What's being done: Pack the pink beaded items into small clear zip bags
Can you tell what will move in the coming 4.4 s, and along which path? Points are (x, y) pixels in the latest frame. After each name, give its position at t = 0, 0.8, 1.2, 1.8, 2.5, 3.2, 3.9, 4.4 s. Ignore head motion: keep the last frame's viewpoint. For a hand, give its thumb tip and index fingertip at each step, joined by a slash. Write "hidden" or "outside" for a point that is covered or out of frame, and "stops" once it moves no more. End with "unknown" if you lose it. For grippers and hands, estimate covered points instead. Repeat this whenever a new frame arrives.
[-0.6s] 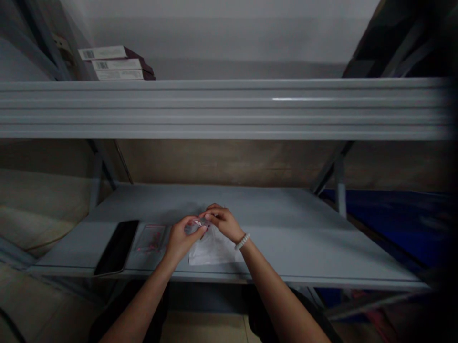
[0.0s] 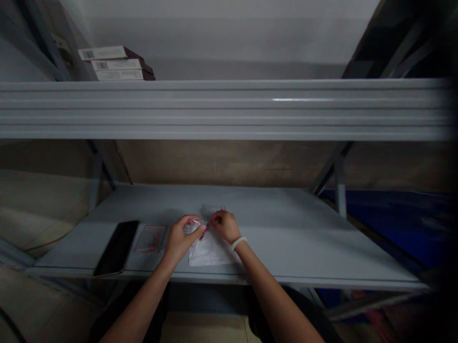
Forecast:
small clear zip bag: (195, 231) (206, 240) (205, 240) (204, 246) (199, 240) (190, 238) (171, 241) (174, 243)
left hand: (203, 226)/(199, 219) (205, 229)/(204, 227) (196, 231)/(195, 234) (202, 230)/(203, 237) (188, 226)/(191, 231) (184, 227)/(185, 229) (170, 219)/(169, 217) (170, 221)/(170, 220)
right hand: (213, 220)/(209, 221) (218, 228)/(216, 228) (216, 228)/(221, 227) (210, 234)/(216, 238) (209, 230)/(214, 236) (197, 221)/(197, 227) (184, 227)/(186, 219) (214, 215)/(209, 211)

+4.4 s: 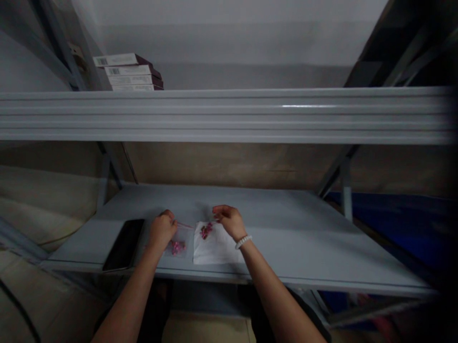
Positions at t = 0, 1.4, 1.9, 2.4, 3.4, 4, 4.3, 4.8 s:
small clear zip bag: hidden (221, 227) (221, 256) (220, 256) (190, 226) (198, 228) (202, 229) (198, 227)
left hand: (175, 220)/(175, 219) (210, 225)/(216, 223) (223, 246)/(218, 254) (216, 251)/(214, 259) (200, 226)/(194, 214) (207, 231)/(201, 217) (209, 232)/(204, 219) (206, 228)/(200, 216)
right hand: (218, 215)/(213, 211) (233, 223)/(230, 225) (217, 253)/(224, 257) (218, 252)/(222, 254) (218, 223)/(216, 226) (215, 224)/(213, 224) (213, 220)/(210, 221) (212, 227)/(209, 228)

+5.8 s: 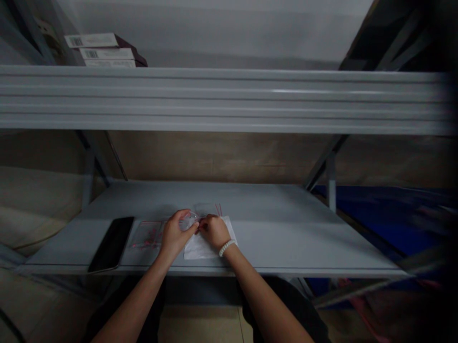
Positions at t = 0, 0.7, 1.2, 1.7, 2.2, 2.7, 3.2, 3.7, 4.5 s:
small clear zip bag: (188, 223) (189, 223) (190, 223) (191, 223) (189, 223) (189, 223) (186, 222) (185, 220) (206, 233)
left hand: (195, 222)/(190, 211) (197, 223)/(192, 212) (197, 224)/(193, 213) (197, 223)/(193, 212) (197, 223)/(192, 212) (197, 223)/(192, 212) (194, 220)/(188, 210) (194, 219)/(189, 209) (199, 221)/(196, 219)
right hand: (203, 227)/(200, 229) (206, 221)/(203, 221) (206, 215)/(203, 215) (207, 216)/(203, 217) (205, 216)/(201, 217) (199, 212)/(194, 212) (198, 231)/(195, 233) (201, 220)/(200, 222) (211, 215)/(208, 218)

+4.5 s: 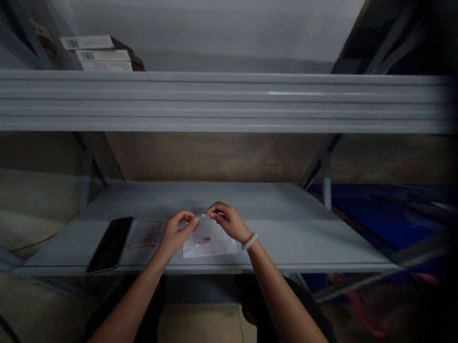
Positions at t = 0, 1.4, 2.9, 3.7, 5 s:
small clear zip bag: (204, 232) (200, 236) (169, 233) stops
small clear zip bag: hidden (205, 208) hidden (211, 204) (204, 243)
left hand: (197, 220)/(195, 218) (201, 226)/(201, 229) (163, 214)/(163, 208) (200, 206)/(204, 205) (198, 241)/(195, 246)
right hand: (209, 214)/(206, 217) (204, 227)/(204, 225) (205, 208)/(199, 204) (226, 200)/(223, 202) (213, 237)/(213, 240)

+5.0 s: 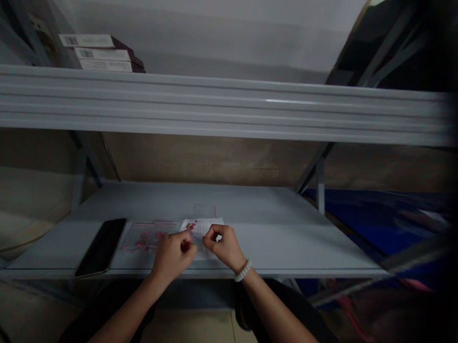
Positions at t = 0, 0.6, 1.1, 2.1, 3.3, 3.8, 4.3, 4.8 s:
small clear zip bag: (198, 247) (191, 236) (178, 225) (182, 219) (183, 222) (184, 222) (179, 221) (184, 222)
left hand: (193, 244)/(190, 249) (194, 237)/(193, 221) (187, 223)/(181, 206) (191, 219)/(184, 205) (191, 221)/(185, 209) (192, 222)/(187, 211) (188, 217)/(183, 208) (192, 221)/(189, 212)
right hand: (208, 240)/(207, 244) (202, 227)/(203, 233) (196, 227)/(194, 228) (204, 214)/(200, 214) (199, 221)/(194, 223) (196, 212)/(192, 212) (196, 225)/(192, 226) (197, 210)/(193, 211)

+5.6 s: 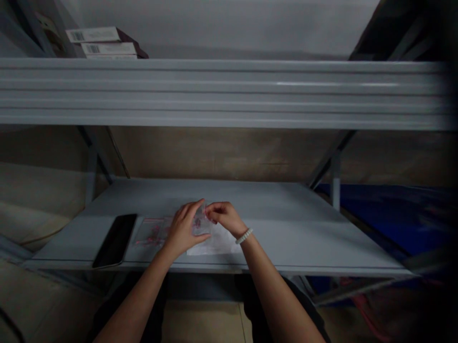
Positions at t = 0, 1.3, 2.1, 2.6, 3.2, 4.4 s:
small clear zip bag: (202, 221) (183, 214) (183, 213) (184, 213) (189, 215) (202, 224)
left hand: (205, 229)/(204, 203) (192, 213)/(187, 200) (193, 210)/(188, 202) (193, 213)/(189, 203) (197, 215)/(193, 205) (192, 215)/(191, 217)
right hand: (208, 213)/(205, 215) (205, 217)/(200, 218) (201, 211)/(197, 212) (199, 213)/(196, 215) (203, 202)/(202, 201) (214, 212)/(221, 208)

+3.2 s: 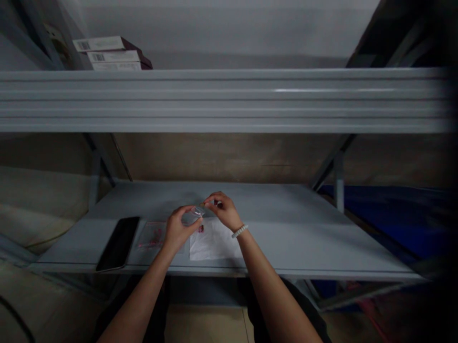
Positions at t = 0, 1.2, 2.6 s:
small clear zip bag: (192, 218) (205, 227) (202, 234)
left hand: (200, 218)/(195, 208) (194, 218)/(193, 220) (196, 218)/(199, 218)
right hand: (206, 204)/(204, 204) (216, 215)/(223, 211) (206, 218)/(205, 224)

